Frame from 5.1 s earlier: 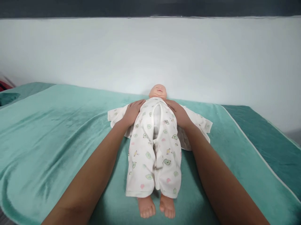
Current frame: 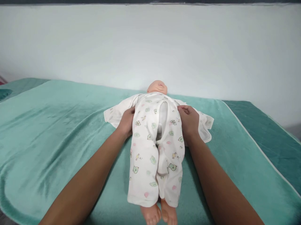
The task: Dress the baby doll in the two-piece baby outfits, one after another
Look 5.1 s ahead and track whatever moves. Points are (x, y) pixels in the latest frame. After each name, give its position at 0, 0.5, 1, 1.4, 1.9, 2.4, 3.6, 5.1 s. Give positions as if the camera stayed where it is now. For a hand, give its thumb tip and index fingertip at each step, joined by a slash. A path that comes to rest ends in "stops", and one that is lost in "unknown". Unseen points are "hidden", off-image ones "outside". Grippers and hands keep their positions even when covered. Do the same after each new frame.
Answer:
white printed baby pants: (157, 147) (155, 149) (155, 149) (154, 146) (153, 142) (152, 136) (153, 149) (156, 150)
left hand: (143, 112)/(144, 112) (145, 99)/(144, 101) (143, 97)/(139, 99) (141, 106)/(146, 99) (141, 139)/(145, 128) unknown
right hand: (179, 108)/(177, 108) (165, 98)/(167, 102) (163, 96)/(166, 99) (167, 104)/(160, 98) (167, 144)/(160, 139) (159, 141)/(155, 131) (177, 143)/(180, 151) (176, 136)/(178, 148)

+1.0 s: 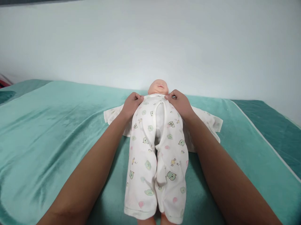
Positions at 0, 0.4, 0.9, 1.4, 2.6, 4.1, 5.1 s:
white printed baby pants: (158, 153) (156, 151) (155, 147) (154, 141) (155, 156) (158, 158) (159, 157)
left hand: (144, 97)/(141, 99) (142, 107)/(147, 99) (142, 143)/(146, 131) unknown
right hand: (166, 96)/(169, 100) (170, 105)/(163, 98) (171, 149)/(163, 143) (162, 146)/(158, 134) (183, 150)/(186, 159) (181, 142)/(184, 154) (179, 142)/(184, 155)

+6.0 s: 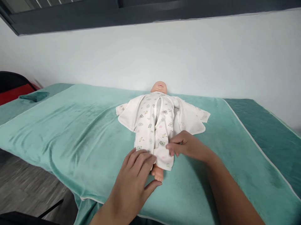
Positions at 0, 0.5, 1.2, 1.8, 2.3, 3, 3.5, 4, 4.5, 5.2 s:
white printed baby pants: (155, 133) (156, 131) (156, 133) (154, 133) (154, 135) (154, 135) (153, 145) stops
left hand: (160, 176)/(160, 159) (152, 168)/(156, 162) (158, 172)/(156, 168) (149, 171)/(156, 172) (143, 174)/(150, 168) (136, 176)/(147, 175) (131, 146)/(136, 145) (147, 134)/(151, 124) (141, 132)/(142, 135) (124, 121)/(124, 116)
right hand: (165, 144)/(173, 155) (163, 170)/(173, 171) (166, 174)/(169, 174) (164, 180)/(168, 180) (164, 166)/(169, 178) (165, 166)/(168, 176) (179, 139)/(176, 142) (174, 139)/(169, 139) (175, 139)/(170, 141) (198, 122)/(204, 126)

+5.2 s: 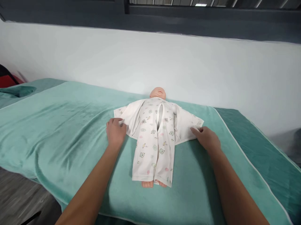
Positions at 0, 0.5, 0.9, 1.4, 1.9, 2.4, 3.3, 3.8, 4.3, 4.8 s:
left hand: (122, 124)/(122, 119) (122, 122)/(120, 121) (124, 119)/(121, 121) (136, 108)/(140, 111) (158, 131)/(162, 131) (141, 125)/(139, 134) (158, 97)/(158, 98) (158, 97)/(158, 97) (155, 101)/(158, 98) (153, 100)/(158, 100)
right hand: (193, 128)/(199, 132) (161, 127)/(163, 128) (166, 131)/(164, 134) (160, 104)/(161, 109) (149, 107)/(153, 104) (162, 102)/(161, 99) (162, 96)/(163, 99) (159, 97)/(159, 98) (157, 102)/(157, 99) (159, 105)/(158, 104)

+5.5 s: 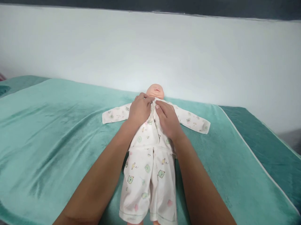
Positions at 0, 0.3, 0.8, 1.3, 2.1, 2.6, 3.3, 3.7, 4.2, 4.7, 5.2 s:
left hand: (149, 102)/(155, 99) (148, 102)/(154, 100) (146, 102)/(154, 101) (148, 106)/(155, 104) (154, 108)/(152, 108) (153, 106)/(153, 106) (154, 105)/(153, 110) (153, 109)/(154, 111) (151, 108)/(152, 112) (151, 109)/(152, 109) (151, 105)/(158, 98)
right hand: (156, 107)/(152, 103) (155, 104)/(150, 106) (155, 107)/(152, 102) (158, 109)/(157, 107) (160, 107)/(160, 106) (159, 108)/(157, 106) (154, 110)/(154, 108) (154, 111)/(154, 108) (153, 111)/(154, 107) (153, 112)/(155, 107) (156, 107)/(154, 101)

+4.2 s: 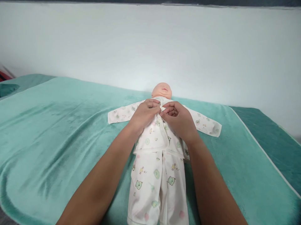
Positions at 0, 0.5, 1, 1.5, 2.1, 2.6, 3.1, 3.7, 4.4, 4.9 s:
left hand: (160, 109)/(160, 113) (159, 110)/(160, 110) (159, 105)/(166, 98) (159, 106)/(164, 99) (159, 106)/(165, 98) (159, 106)/(165, 98) (159, 106)/(165, 98) (157, 109)/(161, 108) (161, 121)/(159, 121) (163, 115)/(161, 118)
right hand: (161, 113)/(163, 108) (162, 113)/(164, 108) (165, 108)/(163, 101) (162, 106)/(160, 102) (167, 102)/(162, 99) (170, 103)/(165, 101) (168, 103)/(161, 102) (179, 115)/(177, 115) (166, 122)/(168, 128) (170, 119)/(171, 119)

